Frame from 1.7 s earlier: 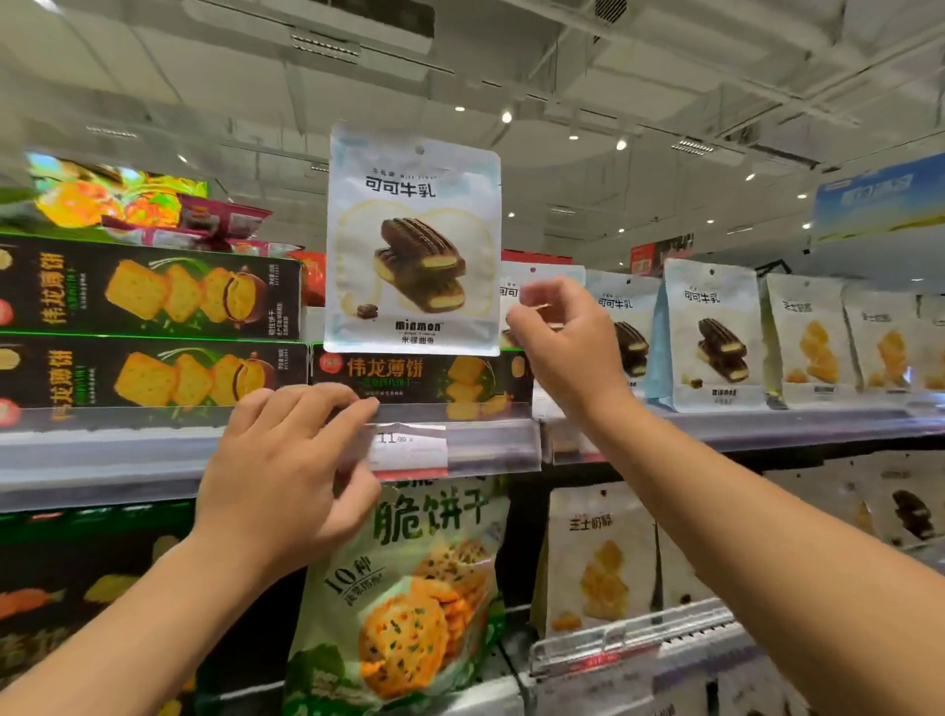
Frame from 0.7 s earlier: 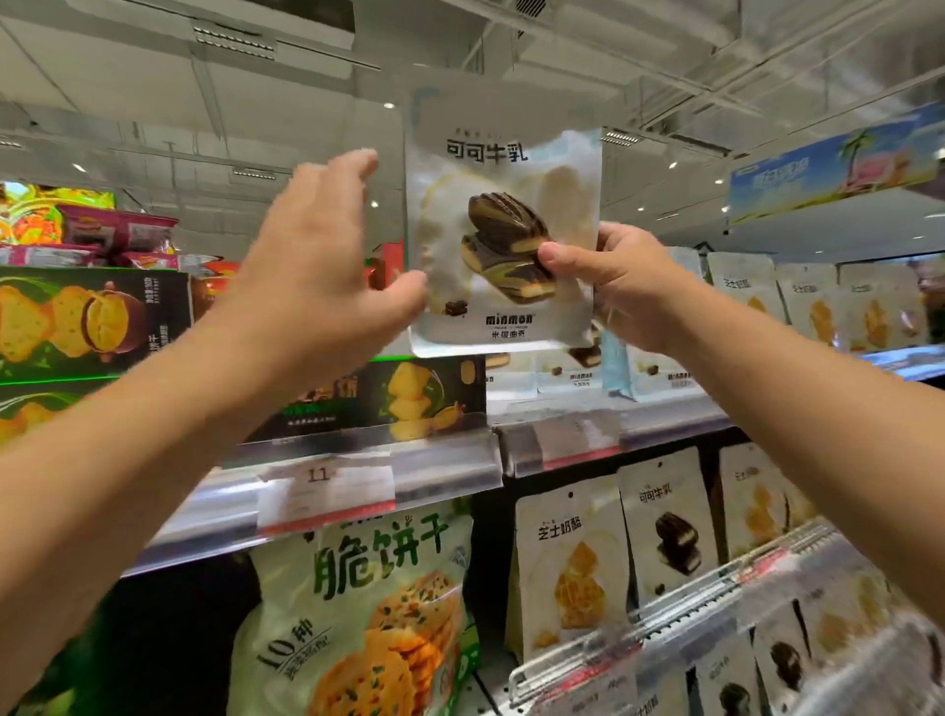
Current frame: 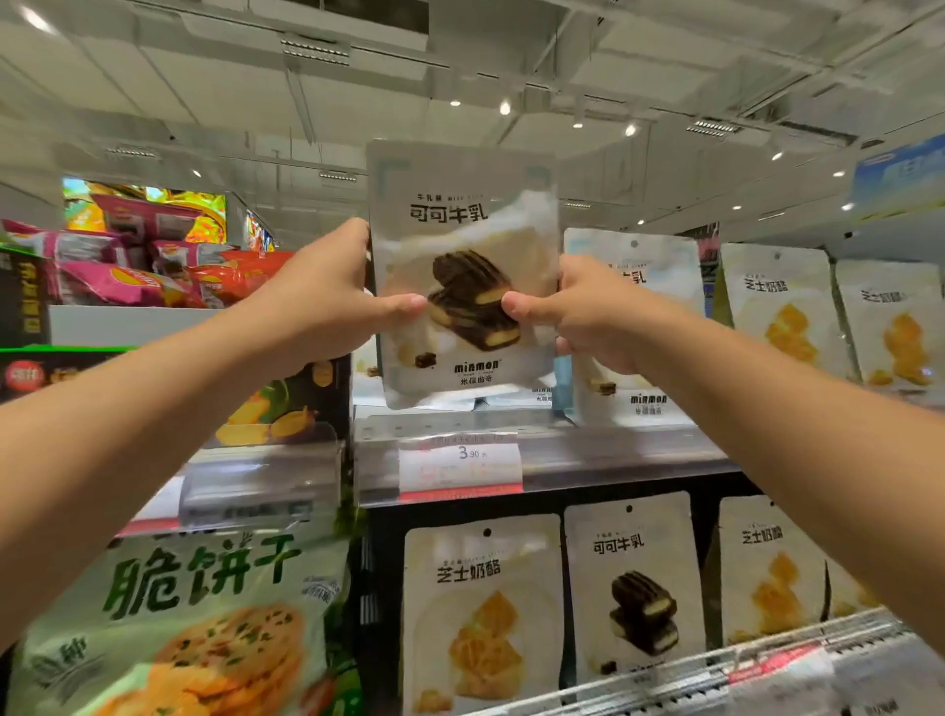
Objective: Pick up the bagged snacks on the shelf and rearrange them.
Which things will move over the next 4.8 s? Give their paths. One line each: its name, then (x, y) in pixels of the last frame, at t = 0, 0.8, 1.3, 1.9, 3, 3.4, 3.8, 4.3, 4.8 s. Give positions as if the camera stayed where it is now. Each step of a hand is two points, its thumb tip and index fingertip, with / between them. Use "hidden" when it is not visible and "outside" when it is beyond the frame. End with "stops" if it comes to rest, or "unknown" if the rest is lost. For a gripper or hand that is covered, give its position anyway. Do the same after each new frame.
white chocolate biscuit bag: (465, 276) (446, 323) (448, 332) stops
white cheese cracker bag: (483, 613) (483, 613) (483, 613) (484, 622) (674, 691) outside outside outside outside
left hand: (430, 298)/(402, 256) (407, 335)/(369, 270) (448, 456)/(442, 410) (454, 571)/(423, 498) (640, 535)/(665, 529) outside outside outside outside
right hand: (498, 299)/(498, 294) (495, 356)/(521, 306) (596, 467)/(579, 414) (599, 483)/(587, 419) (716, 541)/(705, 528) outside outside outside outside

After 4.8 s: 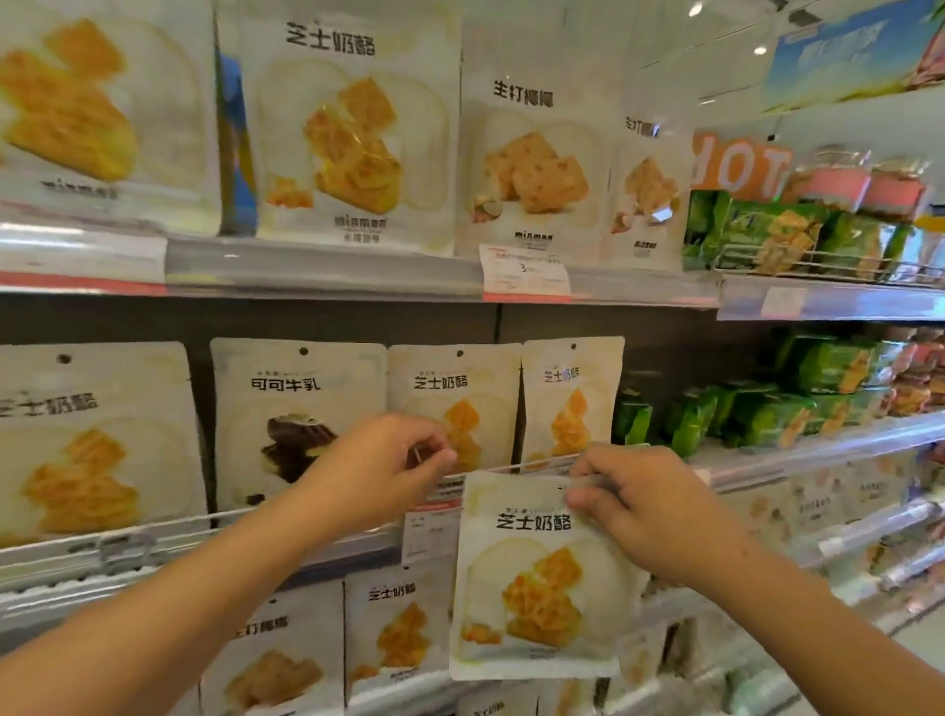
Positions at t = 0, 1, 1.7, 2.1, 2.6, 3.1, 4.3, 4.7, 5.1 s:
white cheese cracker bag: (539, 579) (519, 551) (260, 435) (305, 411) (299, 410) (302, 427) hidden hidden hidden
white chocolate biscuit bag: (292, 425) (307, 410) outside outside outside outside hidden hidden outside
left hand: (459, 455)/(452, 472) (292, 321)/(300, 322) outside outside (9, 594)/outside (87, 578)/(35, 623) unknown
right hand: (561, 493)/(578, 508) (522, 462)/(537, 471) (311, 329)/(294, 325) (340, 321)/(342, 313) (310, 330)/(321, 323) (306, 371)/(302, 335) unknown

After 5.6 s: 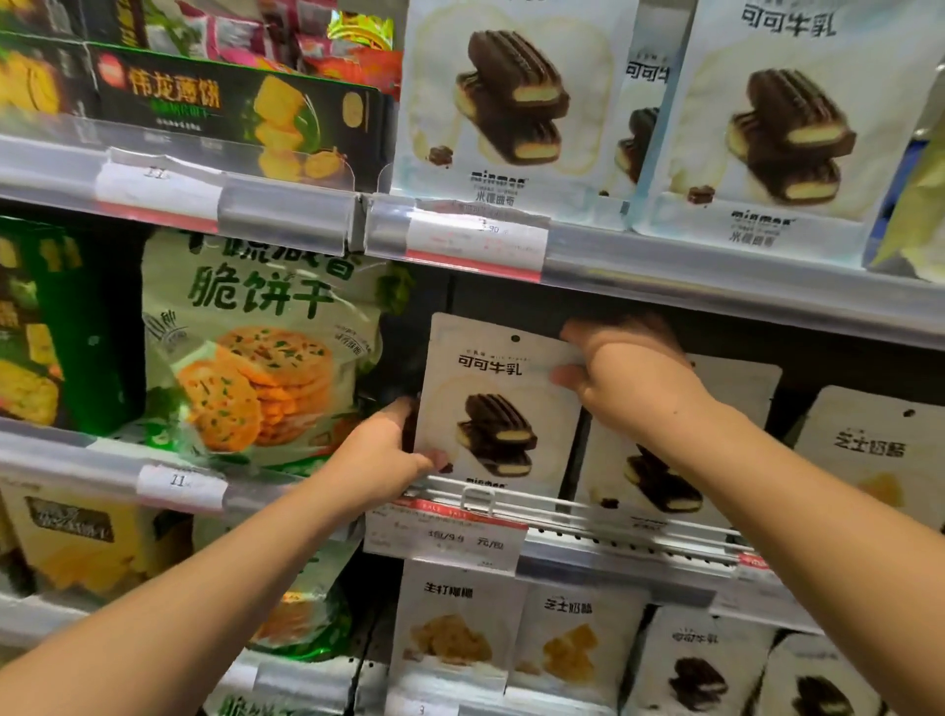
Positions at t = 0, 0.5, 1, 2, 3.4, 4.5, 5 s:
white coconut cracker bag: (455, 627) (455, 627) (455, 627) (478, 657) outside outside outside
left hand: (442, 455)/(433, 395) (449, 460)/(441, 405) (455, 657)/(468, 642) (437, 652)/(453, 626) outside outside outside
right hand: (553, 369)/(559, 340) (550, 368)/(558, 333) (598, 541)/(587, 494) (574, 563)/(581, 494) outside outside outside

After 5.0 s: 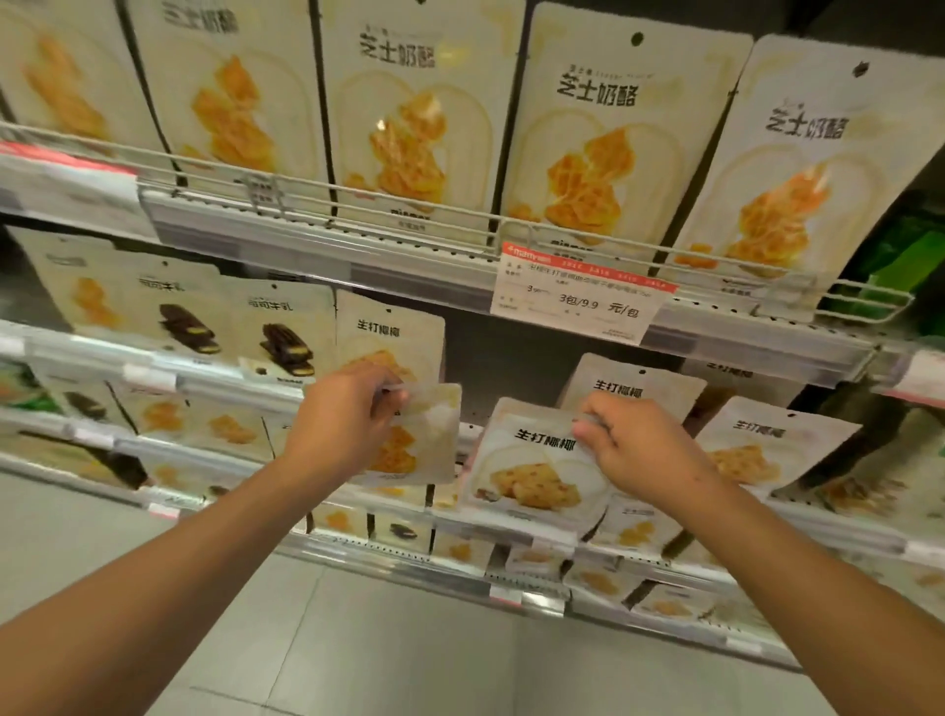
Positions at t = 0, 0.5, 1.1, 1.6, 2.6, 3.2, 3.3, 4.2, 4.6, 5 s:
white coconut cracker bag: (534, 472) (499, 395) (504, 374) (499, 392) stops
white cheese cracker bag: (406, 438) (346, 452) (351, 444) (339, 451) outside outside outside (58, 303) (62, 307) (66, 314)
left hand: (404, 390)/(402, 396) (342, 399)/(341, 408) (348, 386)/(345, 395) (334, 398)/(331, 410) outside outside outside outside outside outside
right hand: (571, 421)/(581, 434) (532, 356)/(535, 356) (537, 357)/(528, 355) (531, 365)/(525, 353) outside outside outside (8, 258)/(44, 280) (11, 251)/(44, 271) outside

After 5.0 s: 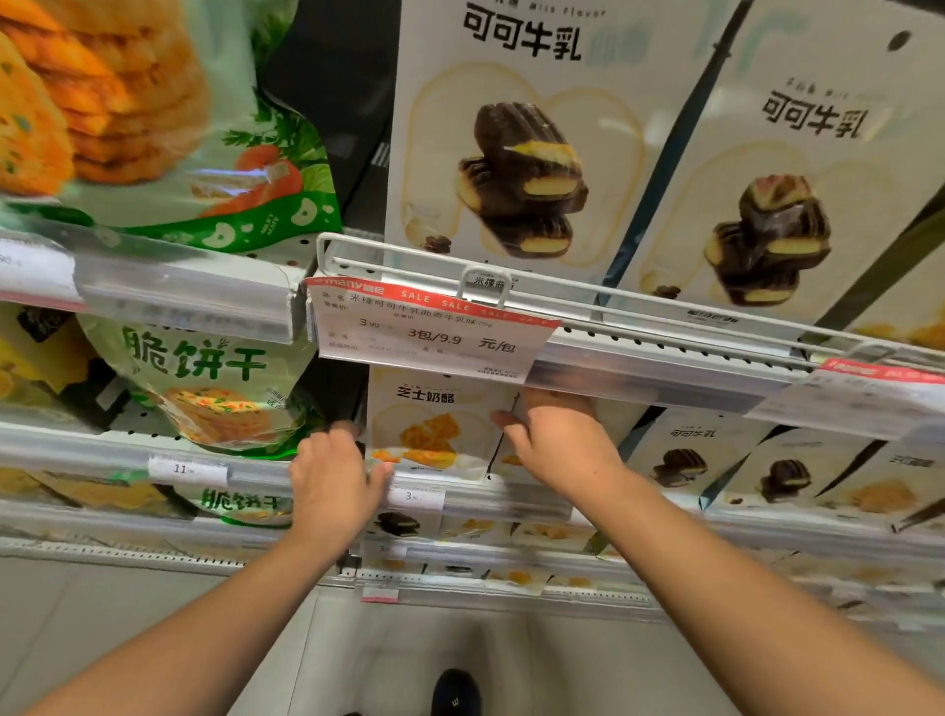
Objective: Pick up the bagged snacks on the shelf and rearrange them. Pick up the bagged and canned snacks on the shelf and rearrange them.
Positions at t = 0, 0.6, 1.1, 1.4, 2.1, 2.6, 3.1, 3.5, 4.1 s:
left hand: (383, 461)/(352, 445) (938, 692)/(929, 707) outside outside outside outside outside outside outside
right hand: (497, 414)/(529, 438) outside outside outside outside outside outside outside outside

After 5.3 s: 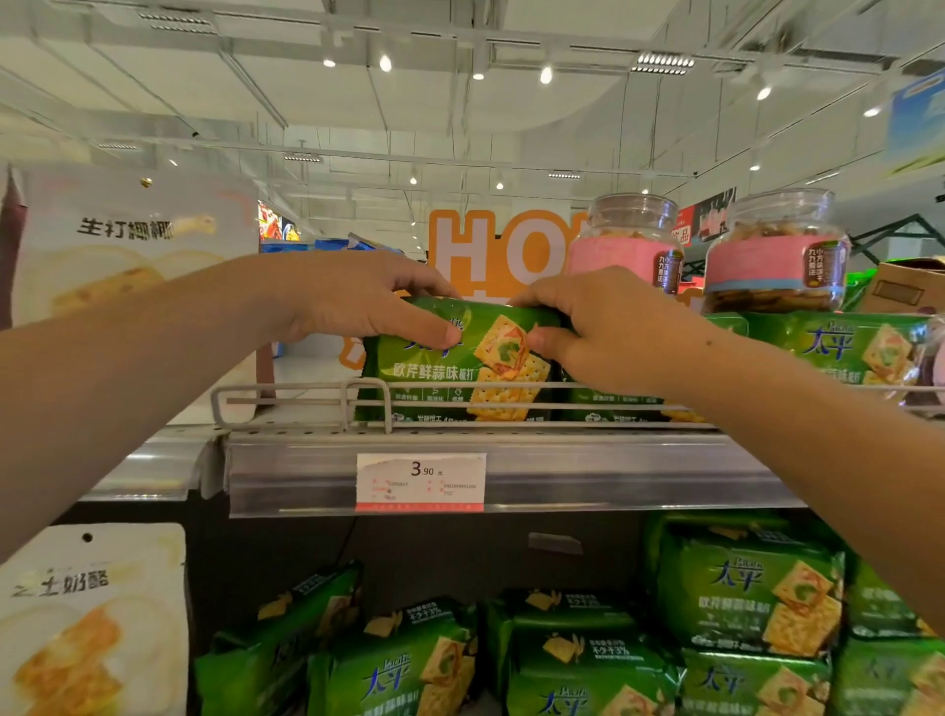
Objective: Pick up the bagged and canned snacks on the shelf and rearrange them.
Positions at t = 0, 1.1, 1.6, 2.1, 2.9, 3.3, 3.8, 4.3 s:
green cracker pack: (278, 650) (278, 650) (278, 650) (302, 626) (373, 625) (430, 620) (440, 619) hidden
green cracker pack: (396, 664) (396, 664) (373, 691) (372, 696) (399, 713) (410, 707) (411, 712) outside
green cracker pack: (594, 679) (594, 679) (594, 679) (594, 679) (559, 698) (570, 698) (561, 698) outside
left hand: (459, 334)/(470, 314) (369, 451)/(332, 365) (253, 707)/(257, 616) (254, 698)/(260, 626) (382, 693)/(388, 591) (420, 709)/(434, 599) outside/(438, 605) (535, 564)/(559, 507)
right hand: (520, 335)/(500, 306) (507, 450)/(503, 375) (401, 700)/(389, 588) (377, 695)/(381, 623) outside/(529, 585) outside/(537, 592) outside/(534, 591) (632, 627)/(614, 516)

